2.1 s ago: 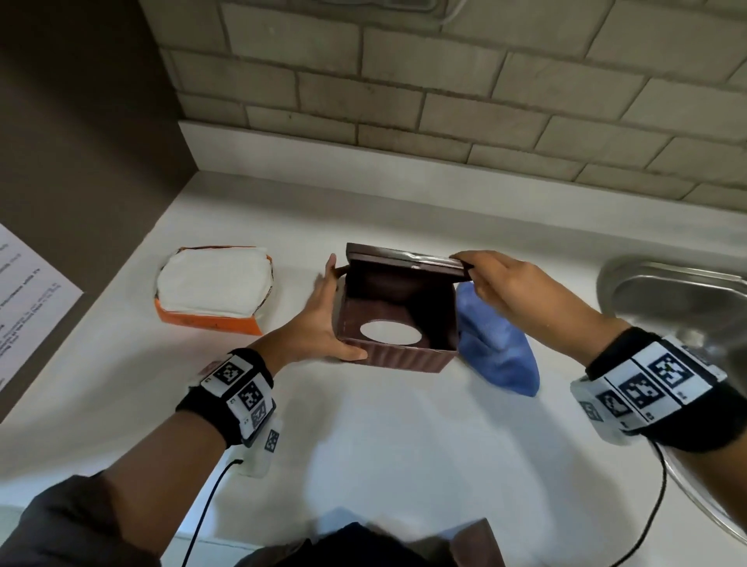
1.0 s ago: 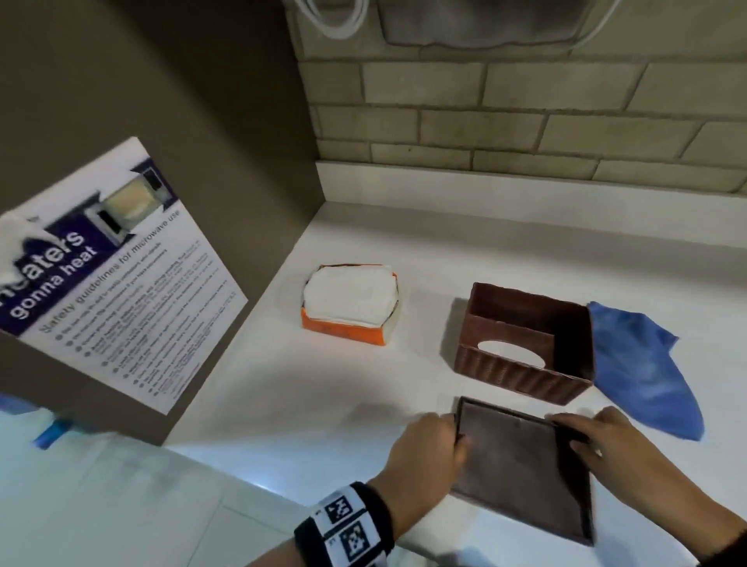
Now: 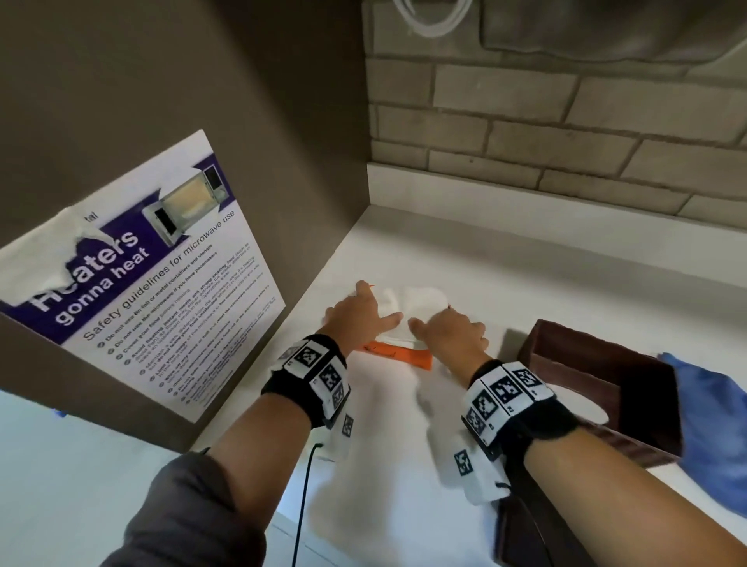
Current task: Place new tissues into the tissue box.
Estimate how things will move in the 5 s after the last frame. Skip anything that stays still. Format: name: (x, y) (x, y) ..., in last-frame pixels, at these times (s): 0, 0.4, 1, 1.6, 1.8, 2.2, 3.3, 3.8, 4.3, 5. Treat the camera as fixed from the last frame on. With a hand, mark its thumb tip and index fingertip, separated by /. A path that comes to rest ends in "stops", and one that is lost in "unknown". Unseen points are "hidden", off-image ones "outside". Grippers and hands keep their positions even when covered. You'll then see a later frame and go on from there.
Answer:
stack of white tissues: (404, 312) (404, 316) (400, 314) (398, 312) (400, 296) (410, 279) (619, 315) (650, 339) (638, 327) (656, 384)
left hand: (400, 313)/(362, 295) (391, 311)/(361, 296) (392, 316)/(358, 277) (387, 327)/(371, 276) (386, 325)/(381, 285) (386, 272)/(368, 243) (524, 350)/(509, 272) (533, 323)/(539, 287) (576, 315)/(542, 280) (573, 335)/(551, 304)
right hand: (414, 317)/(433, 336) (398, 326)/(422, 318) (417, 336)/(445, 306) (414, 331)/(432, 294) (424, 312)/(436, 286) (435, 292)/(432, 257) (664, 307)/(628, 289) (689, 330)/(674, 326) (672, 331)/(634, 332) (674, 377)/(671, 387)

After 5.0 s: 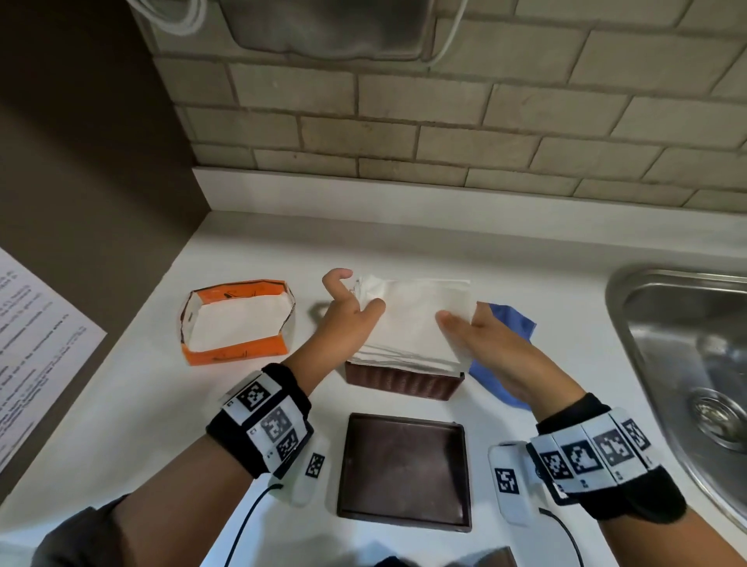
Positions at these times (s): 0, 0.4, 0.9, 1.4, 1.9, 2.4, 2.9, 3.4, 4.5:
stack of white tissues: (413, 323) (413, 332) (406, 337) (405, 339) (403, 337) (382, 336) stops
stack of white tissues: (238, 323) (238, 323) (238, 323) (238, 323) (238, 323) (250, 318) (253, 318) (238, 329) (208, 294)
left hand: (374, 299)/(354, 276) (376, 317)/(386, 314) (380, 342)/(380, 324) (389, 348)/(388, 329) (395, 333)/(394, 322) (235, 318)/(213, 314) (264, 325)/(206, 310) (249, 331)/(241, 301) (187, 283)/(188, 265)
right hand: (438, 315)/(437, 323) (444, 323)/(452, 329) (420, 330)/(422, 329) (429, 343)/(410, 309) (421, 344)/(412, 309) (397, 374)/(390, 341) (355, 358)/(340, 332) (251, 318)/(251, 300) (223, 307)/(269, 248)

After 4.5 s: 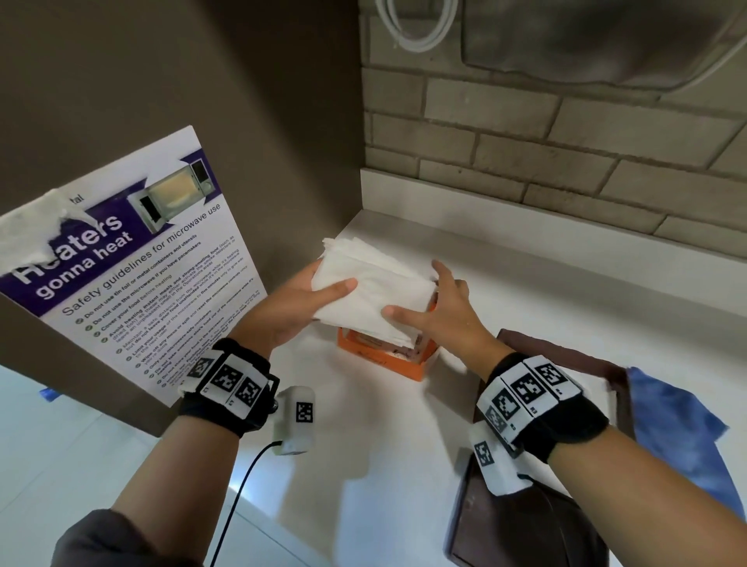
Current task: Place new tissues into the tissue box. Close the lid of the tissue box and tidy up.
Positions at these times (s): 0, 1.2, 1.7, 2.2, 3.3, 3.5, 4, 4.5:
flat brown box lid: (523, 526) (523, 526) (523, 526) (523, 526) (523, 526) (523, 526) (520, 537) (562, 408)
stack of white tissues: (371, 292) (577, 339) (568, 387) (564, 383) (566, 390) (572, 391) (572, 391) hidden
left hand: (360, 279)/(359, 261) (545, 319)/(536, 308) (532, 371)/(523, 341) (517, 392)/(520, 357) (509, 356)/(528, 338) (502, 361)/(521, 341) (491, 451)/(490, 444) (523, 398)/(532, 378)
right hand: (384, 309)/(429, 261) (626, 345)/(651, 319) (613, 398)/(609, 360) (613, 416)/(598, 385) (616, 416)/(607, 370) outside/(578, 528) outside (705, 400)/(656, 404)

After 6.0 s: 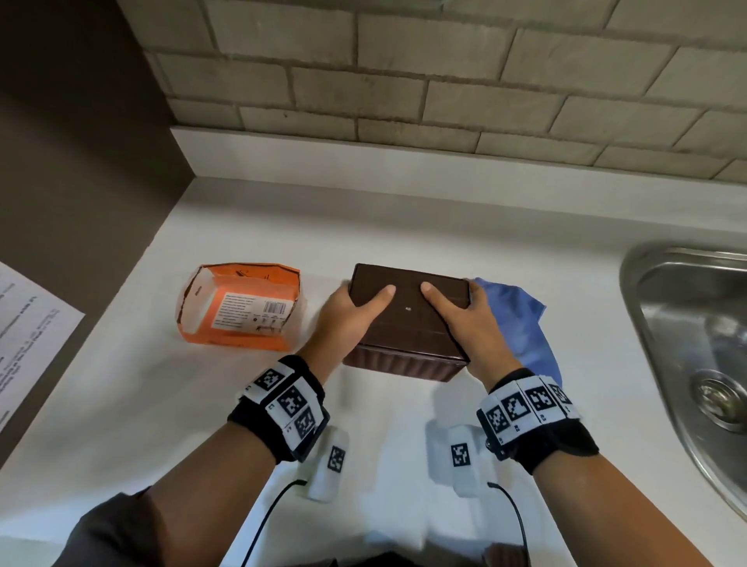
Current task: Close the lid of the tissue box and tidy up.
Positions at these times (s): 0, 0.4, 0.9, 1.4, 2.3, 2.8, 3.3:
brown woven tissue box: (406, 345) (405, 347) (402, 359) (442, 391) (400, 343) (400, 335) (401, 336)
flat brown box lid: (409, 310) (408, 310) (401, 346) hidden hidden hidden hidden
left hand: (391, 284)/(377, 287) (389, 282)/(381, 296) (385, 333)/(383, 317) (395, 433)/(397, 294) (362, 297)/(369, 279) (357, 291)/(363, 276) (340, 290)/(337, 275)
right hand: (425, 281)/(457, 281) (421, 301)/(420, 296) (417, 331)/(455, 273) (503, 280)/(478, 334) (445, 302)/(447, 281) (440, 295)/(441, 276) (457, 293)/(435, 289)

